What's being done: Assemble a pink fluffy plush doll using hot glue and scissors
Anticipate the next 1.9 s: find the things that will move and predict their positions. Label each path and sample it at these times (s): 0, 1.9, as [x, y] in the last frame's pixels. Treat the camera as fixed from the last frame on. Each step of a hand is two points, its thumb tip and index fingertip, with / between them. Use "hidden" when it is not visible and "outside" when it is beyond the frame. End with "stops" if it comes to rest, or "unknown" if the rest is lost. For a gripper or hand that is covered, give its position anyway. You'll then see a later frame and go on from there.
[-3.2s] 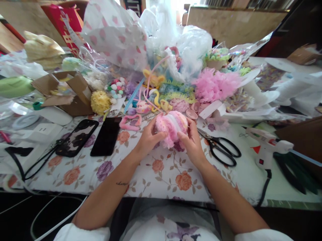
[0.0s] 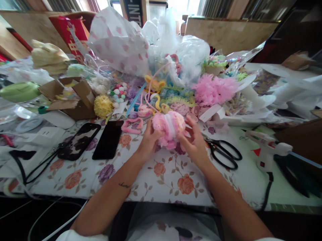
pink fluffy plush doll body: [169, 129] [154, 118]
black-handled scissors: [221, 150] [177, 143]
left hand: [165, 132]/[161, 116] [154, 125]/[145, 114]
right hand: [180, 134]/[187, 117] [178, 148]/[185, 148]

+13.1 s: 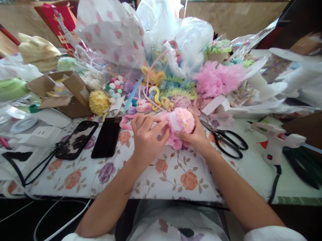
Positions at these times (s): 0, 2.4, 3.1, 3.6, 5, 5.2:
left hand: [165, 127]/[168, 124] [161, 103]/[163, 103] [171, 124]/[171, 120] [171, 126]/[170, 122] [171, 129]/[171, 113] [171, 127]/[169, 114]

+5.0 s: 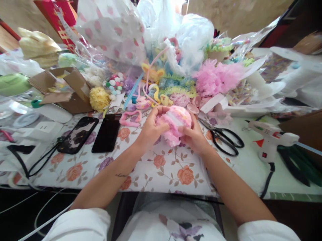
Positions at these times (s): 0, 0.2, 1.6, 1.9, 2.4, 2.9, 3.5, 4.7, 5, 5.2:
pink fluffy plush doll body: [174, 124] [174, 124] [168, 131] [168, 131] [166, 133] [166, 133] [166, 133] [166, 131] [158, 127] [159, 128]
right hand: [178, 127]/[181, 111] [178, 127]/[180, 112] [172, 130]/[171, 118] [171, 129]/[169, 117] [168, 130]/[167, 119] [168, 132]/[168, 118] [166, 143]/[167, 117] [185, 120]/[183, 114] [186, 131]/[193, 133] [192, 133]/[188, 131]

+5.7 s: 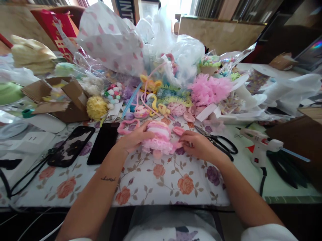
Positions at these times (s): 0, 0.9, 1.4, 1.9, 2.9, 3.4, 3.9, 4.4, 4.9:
pink fluffy plush doll body: [158, 137] [161, 139] [161, 140] [162, 136] [162, 138] [161, 140] [161, 141] [164, 138] [165, 135]
small pink plush ear piece: [178, 145] [189, 129] [186, 122] [188, 127] [178, 129] [171, 135] [172, 132] [177, 127] [176, 117]
left hand: [158, 135]/[159, 122] [162, 137]/[162, 123] [162, 137]/[162, 124] [165, 135]/[160, 120] [163, 134]/[162, 121] [161, 136]/[163, 123] [162, 134]/[165, 122] [168, 145]/[169, 122] [169, 134]/[169, 123]
right hand: [184, 144]/[179, 145] [187, 132]/[185, 122] [187, 121]/[187, 122] [180, 130]/[188, 128] [173, 132]/[172, 131] [166, 137]/[168, 138] [166, 136]/[168, 138] [172, 128]/[173, 133] [169, 122]/[173, 124]

